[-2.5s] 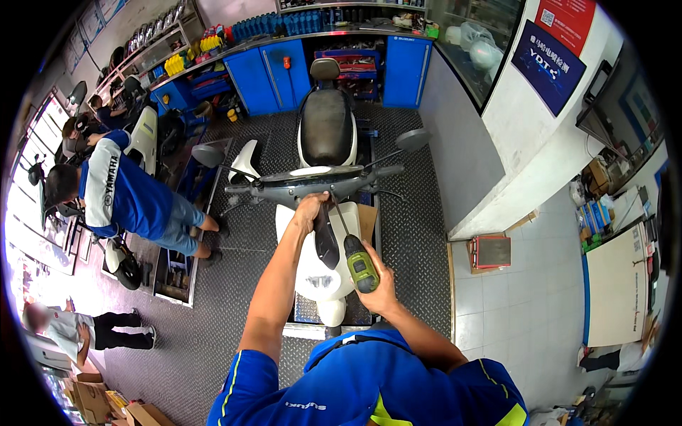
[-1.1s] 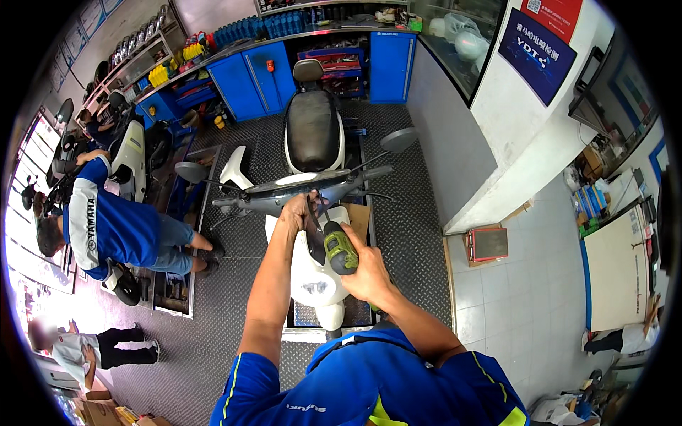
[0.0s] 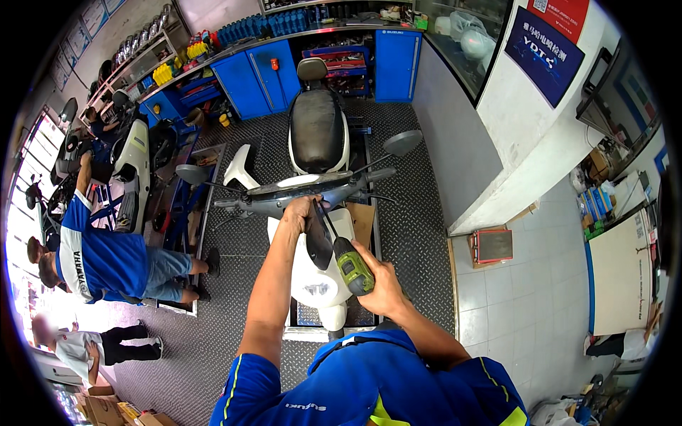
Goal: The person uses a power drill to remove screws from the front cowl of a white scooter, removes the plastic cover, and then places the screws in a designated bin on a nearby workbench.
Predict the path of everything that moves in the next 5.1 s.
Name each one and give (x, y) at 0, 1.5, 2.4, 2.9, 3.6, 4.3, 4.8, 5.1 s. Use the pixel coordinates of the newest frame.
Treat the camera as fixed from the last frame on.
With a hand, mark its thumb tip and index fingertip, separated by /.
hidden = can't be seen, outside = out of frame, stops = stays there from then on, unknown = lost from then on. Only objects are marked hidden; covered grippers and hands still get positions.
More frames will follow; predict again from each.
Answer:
green cordless power drill: (354, 268) (297, 263) (294, 264) (289, 262) (290, 262) (297, 267) (304, 272) (358, 281)
glossy black plastic cowl cover: (318, 240) (279, 241) (276, 242) (273, 244) (272, 246) (273, 246) (274, 248) (283, 254)
left hand: (320, 196)/(323, 199) (281, 201)/(281, 208) (280, 201)/(282, 208) (280, 200)/(280, 206) (277, 199)/(277, 206) (275, 199)/(276, 208) (274, 205)/(275, 206) (275, 212)/(277, 216)
right hand: (354, 282)/(355, 239) (306, 279)/(303, 232) (304, 280)/(299, 235) (304, 278)/(295, 232) (302, 277)/(295, 232) (305, 283)/(300, 237) (311, 288)/(303, 241) (352, 295)/(352, 255)

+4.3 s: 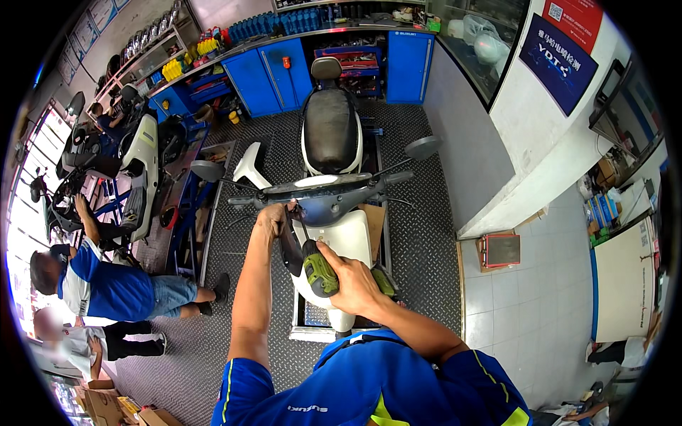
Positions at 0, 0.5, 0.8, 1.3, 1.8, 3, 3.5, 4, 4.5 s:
green cordless power drill: (320, 271) (327, 276) (380, 287) (441, 284) (460, 274) (494, 223) (471, 174) (445, 118) (423, 79)
glossy black plastic cowl cover: (290, 247) (291, 249) (300, 255) (335, 280) (360, 288) (456, 205) (434, 148) (391, 120) (366, 73)
left hand: (294, 199)/(294, 208) (293, 205)/(293, 206) (294, 212)/(295, 216) (340, 240)/(344, 244) (352, 254)/(347, 255) (433, 191)/(430, 194) (411, 142)/(410, 144) (372, 117)/(371, 120) (353, 71)/(354, 76)
right hand: (327, 287)/(323, 240) (333, 293)/(327, 245) (373, 300)/(376, 261) (428, 295)/(431, 280) (451, 284)/(455, 258) (490, 227)/(492, 210) (469, 175)/(469, 165) (447, 119)/(446, 113) (424, 81)/(423, 77)

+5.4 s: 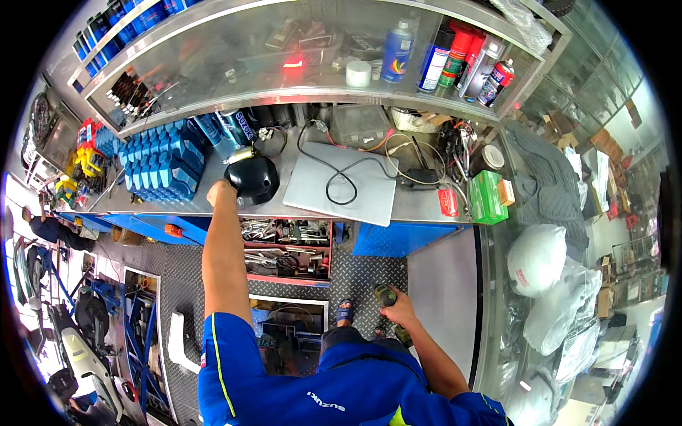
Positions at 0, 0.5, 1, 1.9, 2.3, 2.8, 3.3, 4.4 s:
green cordless power drill: (388, 299) (381, 293) (377, 294) (376, 315) (387, 341) (372, 394) outside outside
glossy black plastic cowl cover: (253, 179) (255, 179) (252, 177) (247, 193) (247, 193) (247, 193) (247, 193) hidden
left hand: (230, 191)/(227, 194) (258, 178)/(252, 174) (264, 186)/(258, 172) (324, 399)/(313, 399) outside outside outside outside
right hand: (382, 309)/(389, 286) (375, 303)/(383, 280) (370, 305)/(377, 281) (375, 326)/(372, 316) (387, 350)/(387, 346) (374, 400)/(372, 396) outside outside

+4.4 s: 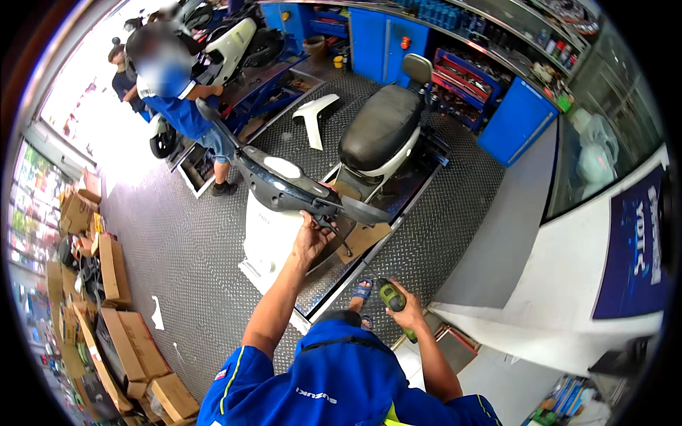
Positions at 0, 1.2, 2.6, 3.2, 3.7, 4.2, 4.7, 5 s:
green cordless power drill: (392, 297) (341, 307) (340, 290) (342, 282) (347, 279) (350, 276) (357, 273) (361, 273)
dark scooter handlebar assembly with mirrors: (282, 184) (282, 184) (287, 187) (290, 191) stops
left hand: (302, 210)/(325, 213) (307, 213)/(312, 215) (317, 215)/(326, 207) stops
right hand: (387, 310)/(391, 281) (330, 308)/(331, 302) (333, 292)/(331, 285) (336, 288)/(330, 277) (340, 286)/(333, 279) (343, 284)/(338, 273) (349, 282)/(345, 272) (351, 282)/(347, 276)

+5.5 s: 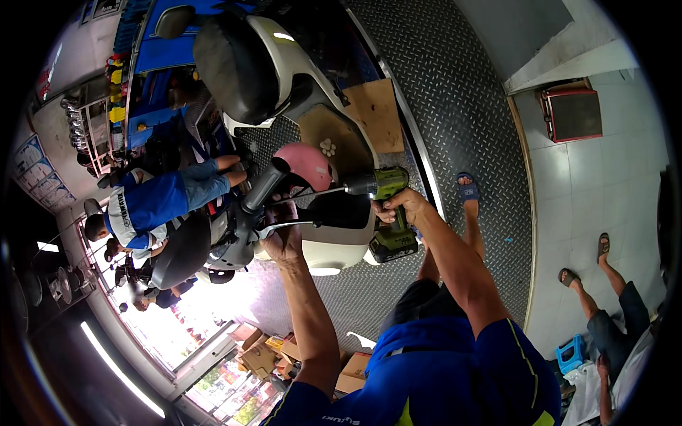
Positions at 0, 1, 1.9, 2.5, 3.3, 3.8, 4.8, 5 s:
green cordless power drill: (388, 185) (425, 204) (444, 222) (447, 221) (406, 174) (283, 227) (282, 255) (285, 248)
dark scooter handlebar assembly with mirrors: (232, 236) (227, 238) (216, 246) (216, 246) (217, 245) (209, 249) (207, 258) (215, 247)
left hand: (259, 212)/(260, 197) (278, 229)/(275, 207) (273, 233)/(273, 225) (265, 217)/(260, 206) (254, 229)/(268, 232) (255, 265)/(258, 266) (270, 276)/(275, 272) (267, 254)/(276, 256)
right hand: (390, 207)/(378, 209) (427, 223)/(411, 221) (446, 241)/(434, 239) (449, 241)/(438, 240) (388, 179)/(389, 174) (282, 255)/(269, 205) (283, 275)/(267, 230) (285, 266)/(267, 224)

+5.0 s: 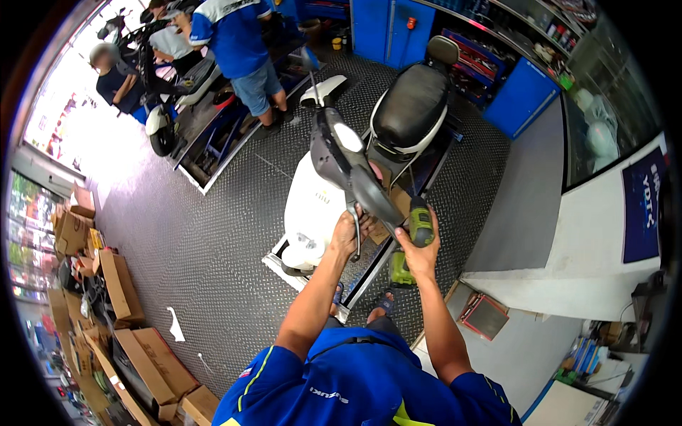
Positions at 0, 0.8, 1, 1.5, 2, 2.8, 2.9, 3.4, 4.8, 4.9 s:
green cordless power drill: (420, 225) (427, 233) (428, 234) (427, 234) (424, 228) (422, 230) (419, 227) (428, 220) (456, 247) (453, 245)
dark scooter handlebar assembly with mirrors: (343, 154) (342, 154) (343, 154) (340, 155) (339, 153) (346, 156) (345, 154) (344, 156) (366, 171) (364, 170)
left hand: (359, 205)/(361, 213) (363, 199)/(372, 209) (361, 200)/(374, 207) (365, 212)/(364, 209) (376, 206)/(370, 204) (374, 209)/(368, 198) (376, 208)/(370, 196) (323, 228)/(320, 228) (312, 138)/(329, 157) (314, 146)/(330, 165)
right hand: (399, 230)/(427, 207) (403, 230)/(429, 208) (404, 231)/(431, 209) (404, 232)/(430, 209) (403, 231)/(431, 208) (398, 236)/(430, 211) (398, 233)/(428, 209) (409, 225)/(434, 200) (459, 217)/(476, 219) (459, 221)/(473, 222)

